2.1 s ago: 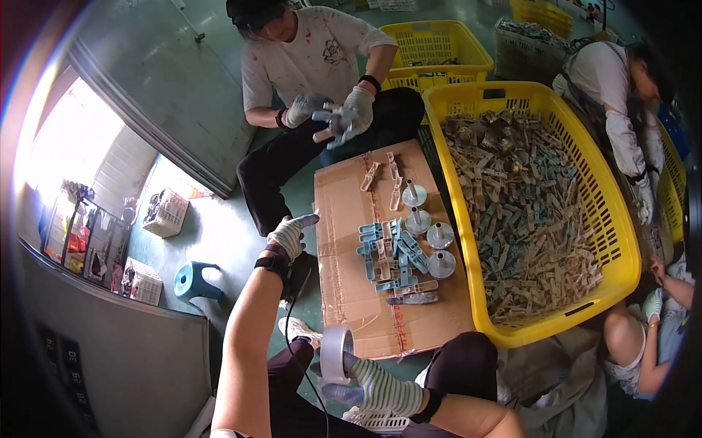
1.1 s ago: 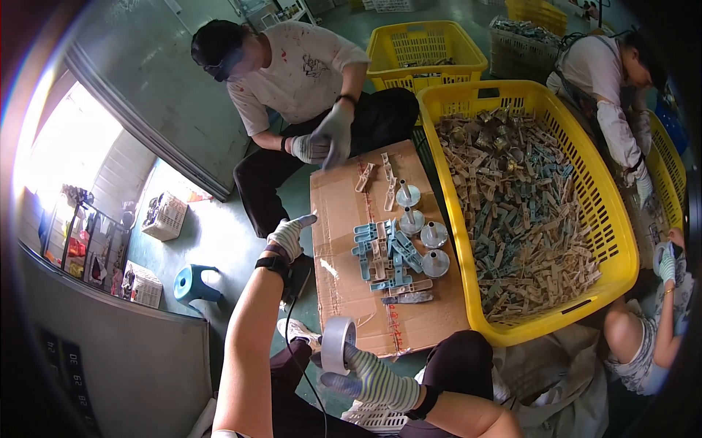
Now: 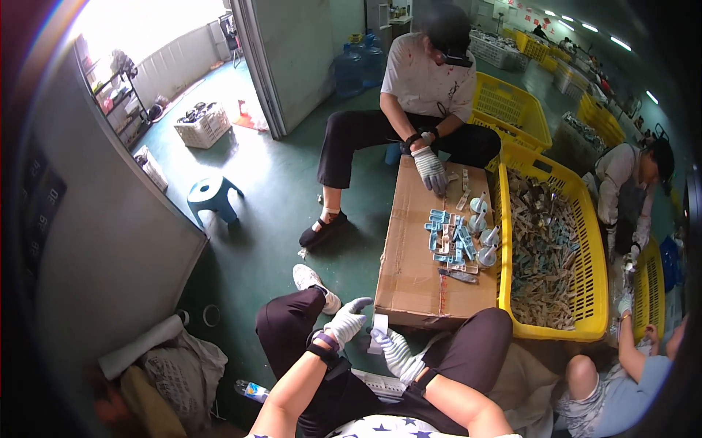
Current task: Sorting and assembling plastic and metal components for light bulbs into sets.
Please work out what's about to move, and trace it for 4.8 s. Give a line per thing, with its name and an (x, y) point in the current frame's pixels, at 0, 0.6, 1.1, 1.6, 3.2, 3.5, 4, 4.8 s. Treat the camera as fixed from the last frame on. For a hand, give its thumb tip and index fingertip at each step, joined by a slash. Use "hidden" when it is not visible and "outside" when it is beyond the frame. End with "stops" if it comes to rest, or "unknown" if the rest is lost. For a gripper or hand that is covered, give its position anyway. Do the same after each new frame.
left hand: (368, 318)/(370, 299) (378, 330)/(395, 318) (383, 327)/(391, 317) (389, 328)/(392, 319) (379, 329)/(380, 325) (381, 329)/(382, 327) (392, 328)/(392, 323) (390, 332)/(391, 325)
right hand: (377, 334)/(370, 331) (386, 332)/(377, 331) (381, 330)/(373, 329) (379, 342)/(376, 334) (494, 307)/(500, 280) (487, 309)/(495, 294) (508, 298)/(503, 296) (506, 199)/(508, 177)

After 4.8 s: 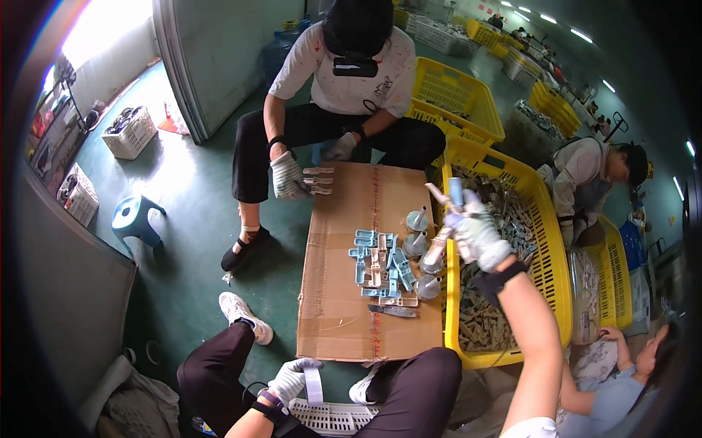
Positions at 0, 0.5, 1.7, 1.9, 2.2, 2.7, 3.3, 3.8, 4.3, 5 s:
roll of tape: (314, 385) (311, 389) (300, 392) (309, 388) (309, 388) (307, 387) (313, 386) (315, 386) (310, 384) (304, 388)
handful of plastic clips: (450, 217) (379, 217) (373, 222) (373, 222) (373, 222) (373, 222) (373, 222) hidden hidden hidden
handful of plastic clips: hidden hidden hidden hidden (432, 287) (467, 271) (438, 198) (378, 218) (381, 208) (381, 208)
left hand: (321, 375)/(320, 368) (320, 378)/(321, 370) (302, 376)/(303, 372) (311, 372)/(314, 369) (310, 370)/(315, 371) (309, 376)/(310, 370) (319, 375)/(320, 367) (320, 377)/(321, 369) (317, 374)/(318, 367) (309, 374)/(311, 369)
right hand: (448, 221)/(452, 192) (379, 212)/(385, 200) (417, 304)/(434, 281) (447, 282)/(441, 287) (424, 296)/(428, 291) (457, 278)/(460, 274) (430, 212)/(432, 197) (371, 221)/(392, 202) (476, 239)/(478, 233) (427, 318)/(444, 294)

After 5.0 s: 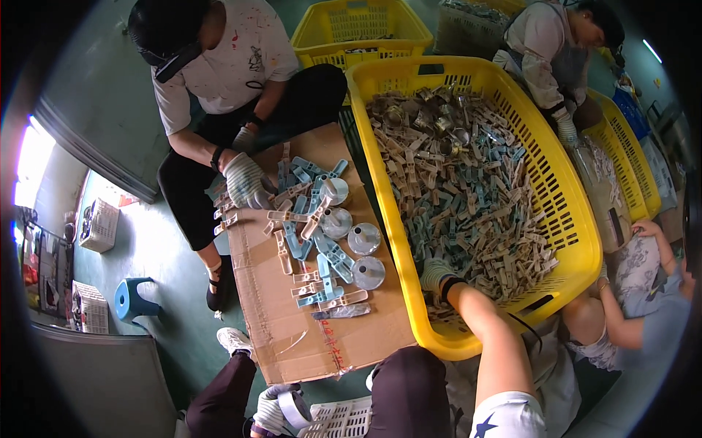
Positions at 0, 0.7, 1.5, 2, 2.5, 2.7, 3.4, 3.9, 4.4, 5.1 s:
roll of tape: (294, 408) (291, 413) (296, 408) (304, 400) (322, 388) (315, 396) (316, 391) (310, 391) stops
handful of plastic clips: hidden hidden (436, 221) (459, 151) (348, 190) (313, 213) (313, 213) hidden hidden hidden
left hand: (294, 394)/(296, 388) (292, 392)/(295, 385) (297, 395)/(296, 388) (304, 386)/(303, 382) (323, 380)/(324, 369) (310, 390)/(312, 377) (310, 383)/(311, 373) (309, 382)/(309, 372) (304, 382)/(307, 372) (306, 375)/(305, 368)
right hand: (422, 283)/(437, 246) (408, 239)/(426, 211) (423, 230)/(426, 223) (452, 169)/(447, 138) (343, 210)/(336, 194) (306, 233)/(304, 193) (318, 316)/(315, 289) (321, 390)/(324, 360) stops

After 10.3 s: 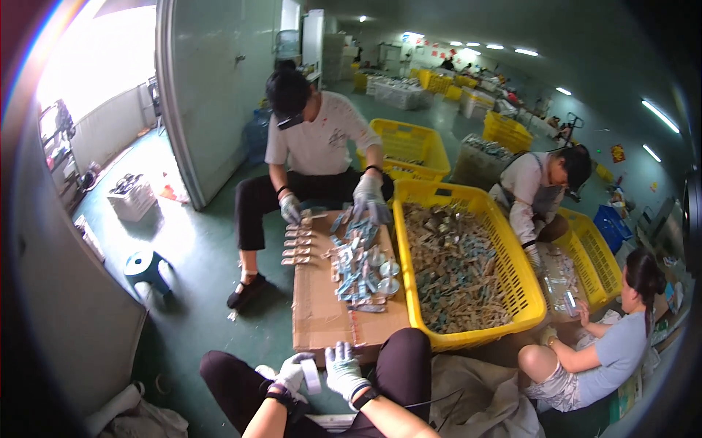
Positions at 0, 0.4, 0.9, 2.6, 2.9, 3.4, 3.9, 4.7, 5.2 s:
right hand: (331, 370)/(332, 349) (332, 373)/(334, 348) (330, 330)/(343, 312) (407, 294)/(403, 290) (444, 303)/(441, 301) (472, 342)/(475, 343) (463, 345)/(468, 334) (464, 325)/(467, 312) (356, 322)/(357, 314)

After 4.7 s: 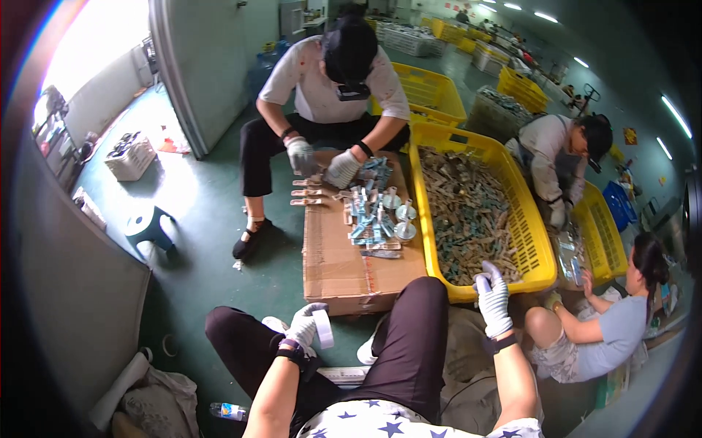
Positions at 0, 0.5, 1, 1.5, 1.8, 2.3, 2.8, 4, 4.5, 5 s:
small knife: (381, 254) (370, 253) (361, 251) (351, 250) (355, 261) (360, 278) (377, 276) (375, 278) (375, 278) (331, 306)
right hand: (482, 278)/(485, 265) (369, 269)/(369, 261) (373, 256)/(374, 254) (356, 257)/(358, 253) (354, 265)/(356, 263) (358, 286)/(356, 286) (376, 287)/(375, 283) (374, 290)/(374, 286) (375, 288)/(373, 286) (338, 307)/(341, 307)

